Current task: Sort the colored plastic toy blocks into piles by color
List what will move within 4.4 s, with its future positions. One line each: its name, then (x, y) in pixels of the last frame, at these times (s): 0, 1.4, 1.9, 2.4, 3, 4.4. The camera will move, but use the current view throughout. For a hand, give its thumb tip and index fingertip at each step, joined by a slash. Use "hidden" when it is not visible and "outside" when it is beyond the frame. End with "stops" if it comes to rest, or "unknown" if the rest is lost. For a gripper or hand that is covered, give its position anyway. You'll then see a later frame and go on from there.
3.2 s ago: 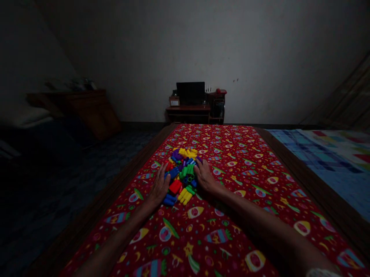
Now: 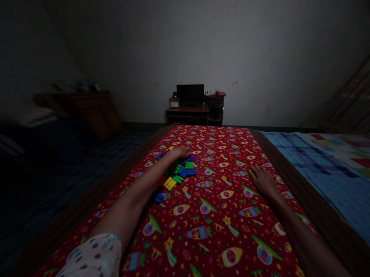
pile of colored plastic blocks: (178, 171) (175, 173) (191, 178) (195, 177) (202, 176) (209, 169)
left hand: (191, 154)/(189, 155) (163, 151)/(168, 153) (189, 148)/(195, 149) unknown

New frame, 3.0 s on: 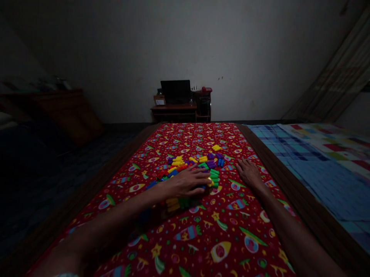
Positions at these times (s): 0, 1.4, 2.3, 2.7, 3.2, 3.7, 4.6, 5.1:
pile of colored plastic blocks: (188, 175) (197, 167) (197, 168) (190, 171) (194, 175) (198, 175) (199, 164) (196, 164)
left hand: (203, 190)/(213, 183) (230, 209)/(237, 201) (233, 165)/(233, 160) (220, 176)/(220, 172) (172, 158)/(176, 157) (187, 161)/(189, 155) (194, 180)/(201, 169) (194, 181)/(192, 160)
right hand: (238, 166)/(237, 160) (237, 166)/(236, 160) (236, 166)/(236, 160) (238, 166)/(237, 160) (238, 166)/(238, 160) (238, 166)/(237, 161) (238, 165)/(236, 159) (202, 171)/(206, 157)

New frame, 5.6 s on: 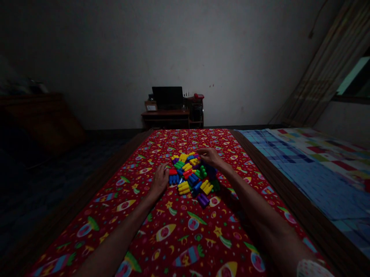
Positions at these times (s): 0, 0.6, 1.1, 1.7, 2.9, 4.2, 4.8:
yellow plastic block: (193, 155) (221, 149) (224, 150) (229, 151) stops
yellow plastic block: (187, 167) (187, 167) (187, 167) (196, 154) (239, 153) hidden hidden
yellow plastic block: (184, 188) (184, 188) (184, 188) (184, 188) (183, 176) (242, 152) (242, 152)
yellow plastic block: (206, 187) (206, 187) (206, 187) (206, 187) (206, 187) hidden (203, 165)
left hand: (168, 169)/(170, 164) (169, 170)/(173, 170) (169, 170)/(174, 170) (169, 170)/(174, 169) (184, 178)/(180, 167) (190, 188)/(195, 182) (185, 185)/(188, 187)
right hand: (200, 158)/(194, 156) (221, 149)/(220, 149) (221, 146)/(219, 143) (196, 154)/(195, 150) (185, 174)/(178, 168) (199, 188)/(195, 186) (204, 168)/(200, 164)

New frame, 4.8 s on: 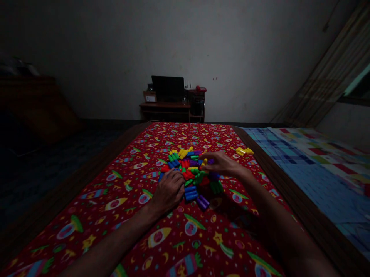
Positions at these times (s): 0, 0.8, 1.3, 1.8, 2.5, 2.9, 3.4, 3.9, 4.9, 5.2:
yellow plastic block: (204, 163) (247, 153) (240, 151) (243, 151) (243, 151) (243, 151) (243, 151) hidden hidden hidden
yellow plastic block: (190, 150) (190, 150) (190, 150) (188, 148) (190, 153) (188, 151) (202, 141) hidden hidden hidden
yellow plastic block: hidden hidden hidden hidden hidden hidden hidden hidden (219, 141) (236, 145)
right hand: (205, 166)/(200, 161) (247, 148)/(247, 149) (242, 145)/(240, 152) (190, 151)/(186, 147) (196, 154)/(192, 152) (189, 153)/(188, 152) (204, 144)/(203, 140) (231, 142)/(230, 144) (220, 141)/(221, 144) (237, 142)/(236, 144)

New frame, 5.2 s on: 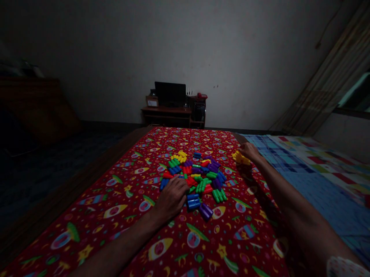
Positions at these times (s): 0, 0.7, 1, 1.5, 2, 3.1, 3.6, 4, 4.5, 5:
yellow plastic block: (206, 162) (207, 158) (237, 155) (242, 157) hidden hidden hidden hidden hidden hidden
yellow plastic block: (183, 154) (183, 154) (183, 154) (183, 154) (183, 154) (183, 154) (181, 155) (220, 146) (245, 156) (243, 156)
right hand: (239, 149)/(238, 151) (211, 160)/(209, 159) (236, 156)/(236, 154) (211, 159)/(207, 160) (195, 176)/(198, 178) (221, 145)/(220, 149) (180, 158)/(179, 157) (222, 144)/(218, 146) (245, 149)/(242, 149) (182, 163)/(179, 162)

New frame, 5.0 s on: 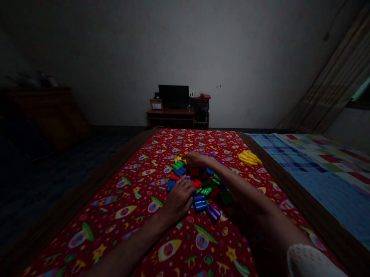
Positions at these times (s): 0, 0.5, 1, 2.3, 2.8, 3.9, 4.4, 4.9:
yellow plastic block: (186, 162) (222, 144) (243, 153) hidden hidden hidden hidden hidden
yellow plastic block: (178, 159) (178, 159) (178, 159) hidden (203, 164) (252, 153) stops
purple plastic block: hidden (195, 165) (195, 165) (189, 173) (186, 185) (186, 188) stops
left hand: (190, 195)/(197, 195) (190, 195)/(197, 196) (190, 195)/(197, 196) (185, 179)/(181, 170) (192, 184)/(191, 182) (186, 181)/(188, 173) (166, 171)/(166, 161) (166, 169)/(168, 163)
right hand: (188, 164)/(185, 163) (219, 144)/(221, 147) (239, 148)/(240, 150) unknown

